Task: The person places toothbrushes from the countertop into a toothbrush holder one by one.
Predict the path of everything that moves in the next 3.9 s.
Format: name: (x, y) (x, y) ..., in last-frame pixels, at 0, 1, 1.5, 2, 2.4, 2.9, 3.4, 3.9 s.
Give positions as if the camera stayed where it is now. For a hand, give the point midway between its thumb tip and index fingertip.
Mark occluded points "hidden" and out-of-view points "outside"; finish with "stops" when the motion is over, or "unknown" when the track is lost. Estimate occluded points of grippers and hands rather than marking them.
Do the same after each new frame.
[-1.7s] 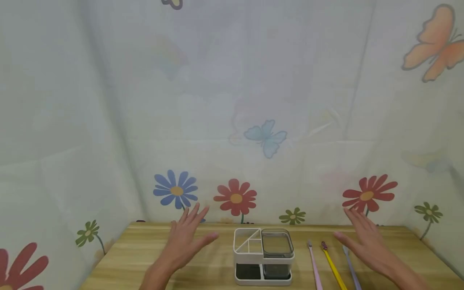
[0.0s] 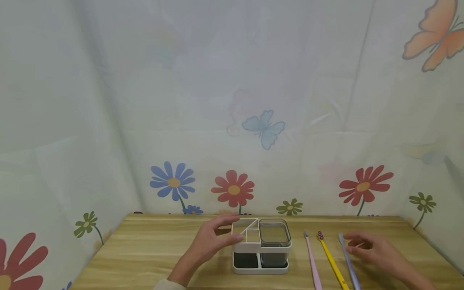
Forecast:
lavender toothbrush: (349, 263) (349, 263) (350, 261) (351, 258) (354, 252) (346, 231) (333, 224) (316, 215)
right hand: (336, 238) (333, 249) (338, 251) (344, 254) (343, 245) (338, 218) (326, 211) (310, 200)

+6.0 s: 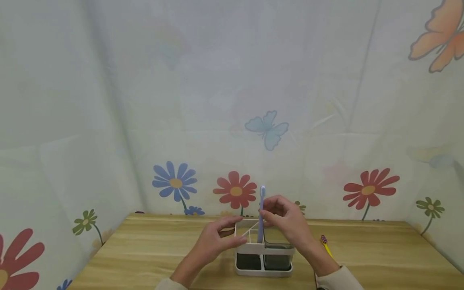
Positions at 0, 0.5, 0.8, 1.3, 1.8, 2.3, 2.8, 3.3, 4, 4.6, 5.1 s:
lavender toothbrush: (261, 221) (257, 230) (257, 232) (256, 235) (255, 234) (253, 233) stops
right hand: (256, 208) (252, 217) (250, 219) (249, 221) (249, 220) (247, 220) (247, 220) (260, 210) (294, 204) (316, 214) (325, 222)

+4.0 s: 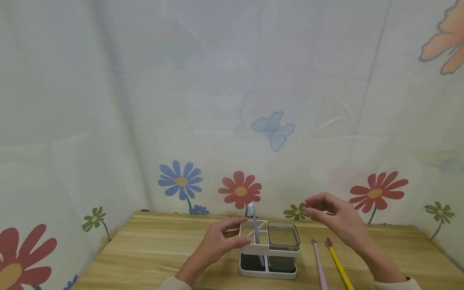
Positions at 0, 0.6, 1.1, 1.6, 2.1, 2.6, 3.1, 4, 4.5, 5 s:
yellow toothbrush: (340, 267) (340, 267) (340, 267) (340, 267) (340, 267) (338, 269) (342, 270) (341, 252) (335, 239) (317, 231)
right hand: (300, 205) (322, 215) (331, 224) (333, 231) (326, 245) (325, 253) (324, 254) (326, 231) (320, 219) (309, 207)

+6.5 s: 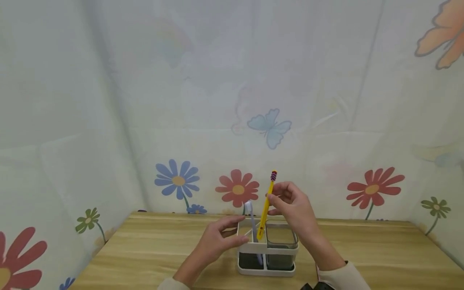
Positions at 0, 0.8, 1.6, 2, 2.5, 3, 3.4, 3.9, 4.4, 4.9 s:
yellow toothbrush: (266, 207) (260, 228) (261, 235) stops
right hand: (264, 192) (254, 209) (255, 217) (254, 218) (256, 218) (262, 217) (277, 205) (289, 207) (302, 219) (307, 229)

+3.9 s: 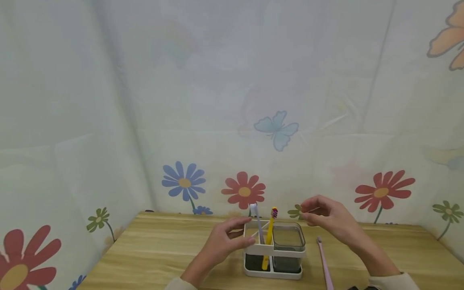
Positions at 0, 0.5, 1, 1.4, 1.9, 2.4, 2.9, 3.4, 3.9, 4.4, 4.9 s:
pink toothbrush: (326, 268) (326, 268) (326, 268) (326, 268) (326, 268) (326, 269) (341, 269) (342, 269) (342, 260) (336, 247) (327, 232)
right hand: (296, 209) (308, 221) (313, 232) (315, 241) (316, 249) (315, 250) (322, 251) (324, 249) (324, 239) (322, 221) (316, 208)

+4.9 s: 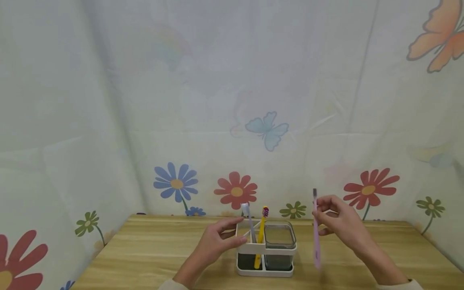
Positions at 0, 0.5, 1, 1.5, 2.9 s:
pink toothbrush: (316, 229) (301, 220) (282, 211) (272, 218) hidden
right hand: (306, 206) (297, 200) (284, 194) (272, 202) unknown

